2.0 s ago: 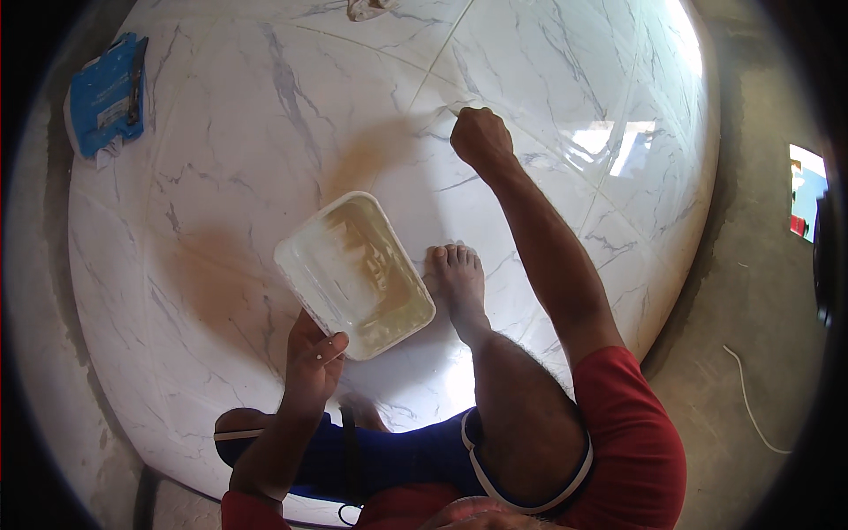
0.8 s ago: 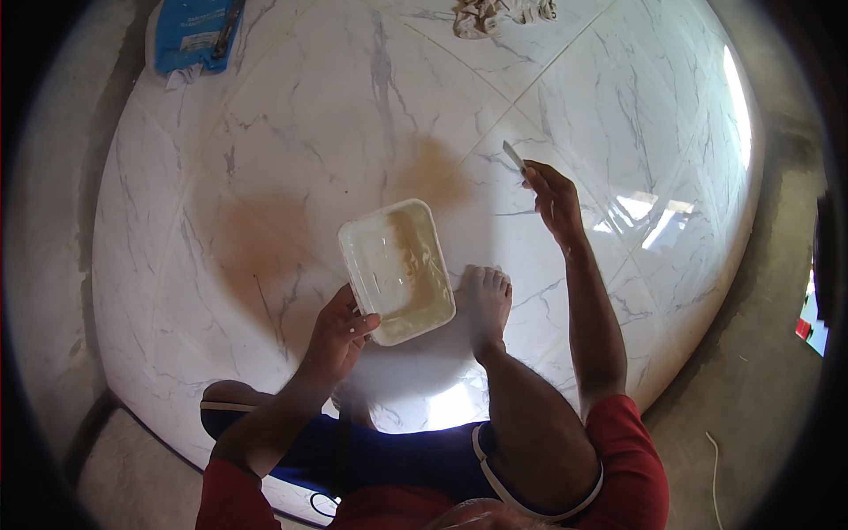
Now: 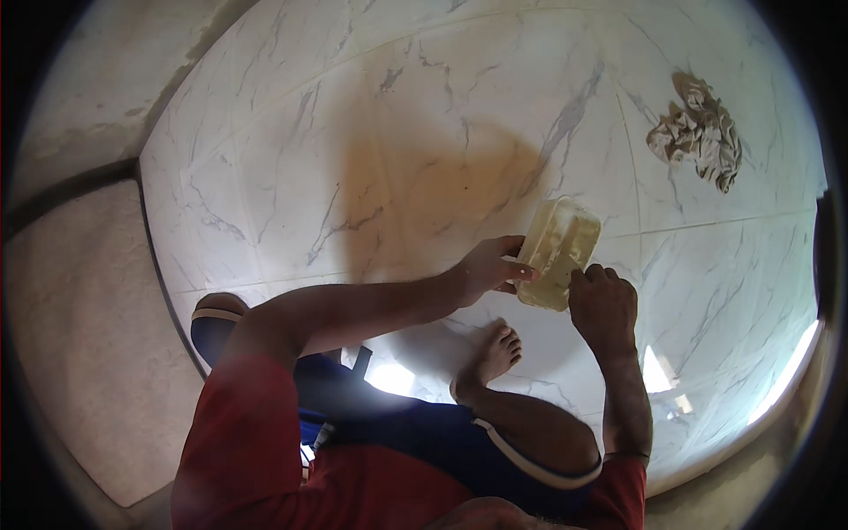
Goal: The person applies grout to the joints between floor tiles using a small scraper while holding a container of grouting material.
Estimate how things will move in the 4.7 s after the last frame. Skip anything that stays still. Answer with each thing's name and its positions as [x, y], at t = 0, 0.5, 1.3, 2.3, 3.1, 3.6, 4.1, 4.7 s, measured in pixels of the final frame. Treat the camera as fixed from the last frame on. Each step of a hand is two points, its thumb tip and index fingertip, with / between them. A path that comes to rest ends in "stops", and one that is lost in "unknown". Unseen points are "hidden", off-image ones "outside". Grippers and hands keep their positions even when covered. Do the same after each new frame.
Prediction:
white plastic grout container: [559, 253] [628, 119] [566, 126] [507, 120] [510, 118] stops
small plastic scraper: [570, 269] [658, 138] [687, 160] [626, 109] [623, 102] [636, 122] [624, 124] [620, 93]
left hand: [537, 276]/[538, 249] [601, 125]/[597, 107] [542, 141]/[541, 127] [478, 131]/[476, 120] [480, 133]/[478, 115] [477, 130]/[481, 113] [477, 132]/[479, 112] [481, 127]/[482, 111]
right hand: [584, 289]/[585, 286] [687, 163]/[686, 146] [704, 162]/[687, 163] [651, 118]/[636, 102] [648, 114]/[635, 97] [663, 136]/[647, 118] [650, 136]/[634, 122] [633, 110]/[634, 103]

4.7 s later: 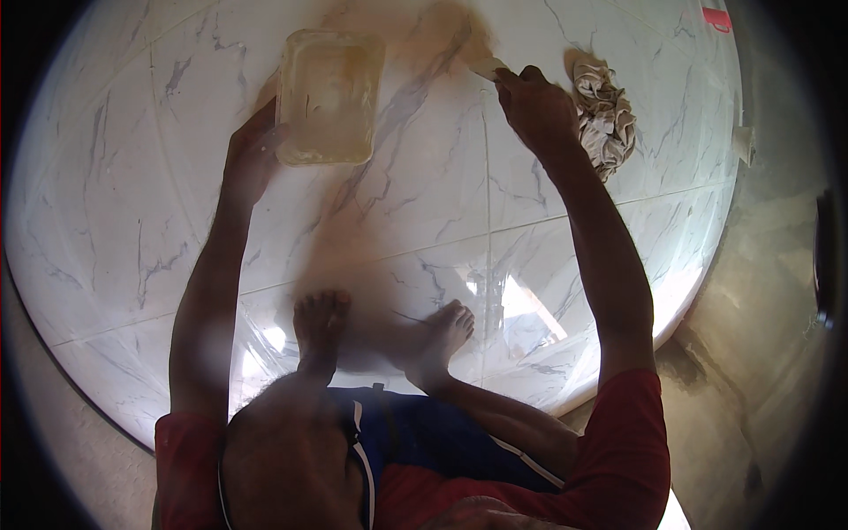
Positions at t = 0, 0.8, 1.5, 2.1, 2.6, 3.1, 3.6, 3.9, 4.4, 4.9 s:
white plastic grout container: [330, 98] [331, 97] [336, 110] [397, 153] [397, 140] [382, 149] [366, 158] [370, 167] stops
small plastic scraper: [488, 68] [500, 131] [509, 169] [407, 175] [490, 161] [509, 150] [507, 150] [503, 139] [492, 133] [492, 172]
left hand: [280, 126]/[288, 95] [284, 125]/[292, 95] [294, 133]/[296, 104] [372, 197]/[350, 139] [373, 174]/[349, 129] [353, 185]/[331, 140] [335, 198]/[313, 149] [340, 210]/[317, 159] stops
right hand: [503, 90]/[505, 81] [526, 148]/[512, 130] [528, 190]/[523, 175] [432, 204]/[430, 194] [516, 177]/[514, 158] [533, 165]/[526, 146] [530, 164]/[524, 148] [525, 151]/[516, 135] [501, 158]/[505, 144] [515, 192]/[511, 175]

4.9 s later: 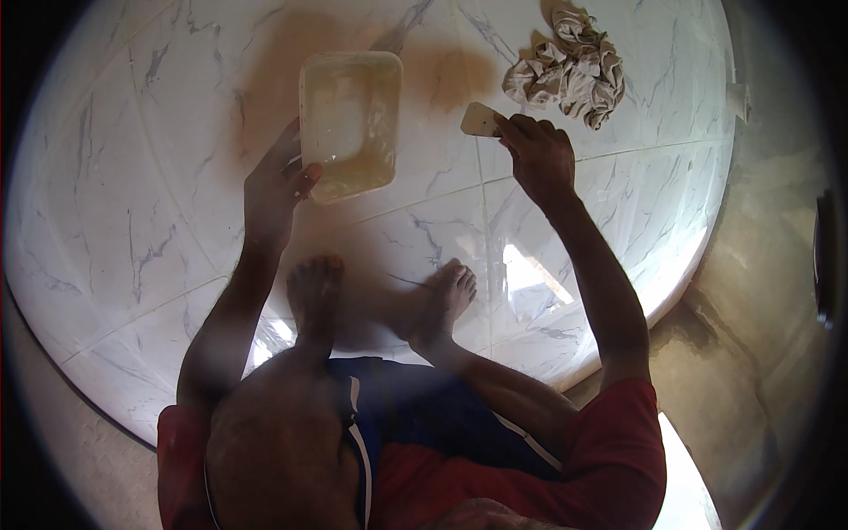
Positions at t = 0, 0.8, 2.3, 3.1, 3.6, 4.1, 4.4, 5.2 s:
white plastic grout container: [350, 126] [361, 134] [388, 139] [396, 150] [406, 157] [395, 155] [398, 156] [380, 151]
small plastic scraper: [481, 121] [475, 112] [497, 148] [470, 178] [474, 182] [504, 171] [493, 171] [493, 181]
left hand: [321, 165]/[300, 123] [329, 172]/[310, 129] [364, 178]/[336, 131] [367, 186]/[342, 137] [376, 196]/[356, 143] [367, 192]/[344, 143] [367, 192]/[341, 144] [353, 186]/[333, 143]
right hand: [507, 140]/[501, 122] [489, 139]/[491, 121] [517, 160]/[512, 146] [494, 203]/[492, 182] [497, 206]/[495, 186] [526, 187]/[519, 172] [516, 189]/[507, 173] [500, 208]/[504, 193]

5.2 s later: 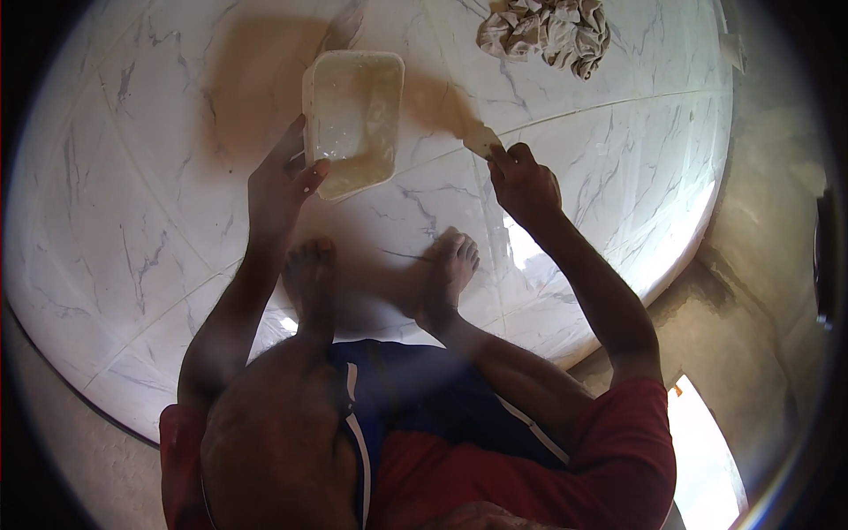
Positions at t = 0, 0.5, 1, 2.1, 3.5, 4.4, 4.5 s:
white plastic grout container: [354, 122] [355, 127] [363, 131] [414, 183] [371, 133] [398, 147] [398, 148]
small plastic scraper: [482, 140] [474, 127] [468, 104] [428, 204] [488, 171] [483, 157] [479, 155]
left hand: [328, 162]/[305, 122] [330, 168]/[303, 123] [338, 170]/[312, 130] [385, 215]/[369, 157] [344, 170]/[324, 123] [370, 183]/[351, 136] [370, 184]/[350, 137]
right hand: [493, 168]/[496, 152] [504, 135]/[490, 119] [482, 129]/[482, 111] [451, 224]/[449, 214] [490, 200]/[497, 182] [509, 171]/[503, 155] [507, 168]/[500, 153]

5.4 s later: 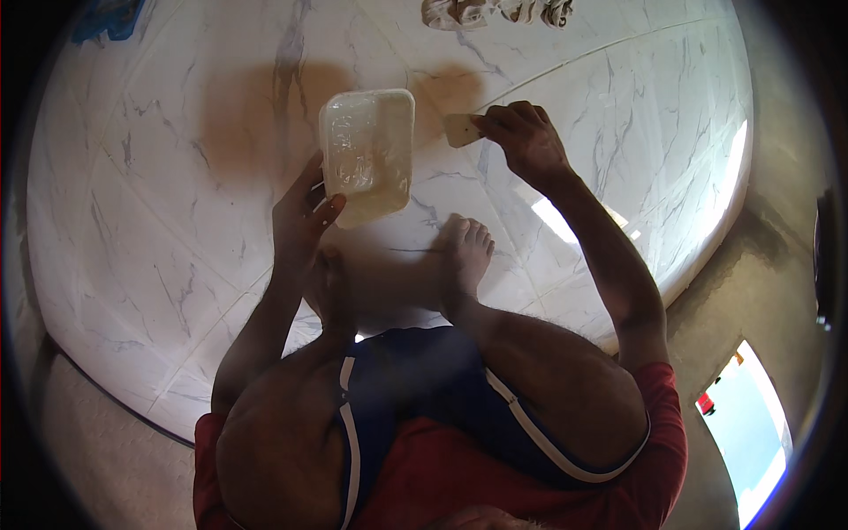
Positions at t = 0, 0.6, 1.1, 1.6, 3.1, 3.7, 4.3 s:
white plastic grout container: [367, 155] [390, 172] [387, 167] [377, 153] [374, 153] stops
small plastic scraper: [462, 130] [409, 202] [438, 191] [480, 115] [492, 94] [468, 113] [509, 94]
left hand: [344, 198]/[323, 156] [368, 211]/[345, 164] [364, 207]/[341, 163] [357, 193]/[335, 150] [350, 197]/[329, 151] stops
right hand: [503, 135]/[480, 121] [439, 211]/[431, 194] [472, 212]/[466, 189] [489, 146]/[494, 126] [497, 124]/[504, 104] [476, 140]/[484, 130] [519, 119]/[521, 104]

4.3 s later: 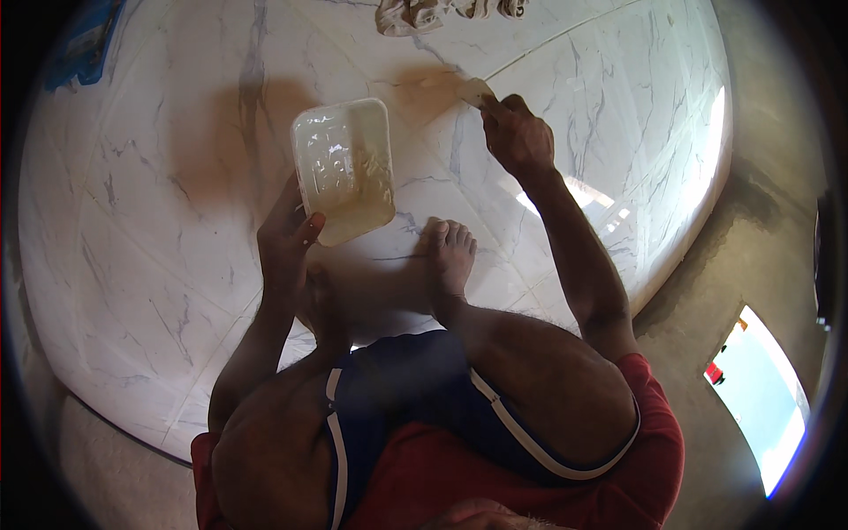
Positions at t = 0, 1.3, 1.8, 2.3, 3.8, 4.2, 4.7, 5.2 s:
white plastic grout container: [343, 170] [340, 169] [342, 168] [346, 166] [349, 165] [347, 165] [349, 166] [356, 156]
small plastic scraper: [476, 93] [452, 128] [483, 84] [486, 77] [504, 69] [512, 70] [519, 71] [467, 106]
left hand: [324, 215]/[303, 172] [321, 212]/[298, 169] [322, 213]/[299, 172] [324, 212]/[303, 172] [327, 212]/[308, 171] [323, 214]/[304, 173] [327, 213]/[307, 171] [333, 200]/[311, 162]
right hand: [488, 116]/[489, 101] [463, 158]/[465, 138] [493, 113]/[496, 94] [498, 104]/[496, 88] [517, 92]/[515, 80] [524, 91]/[522, 81] [532, 92]/[530, 81] [492, 135]/[489, 119]

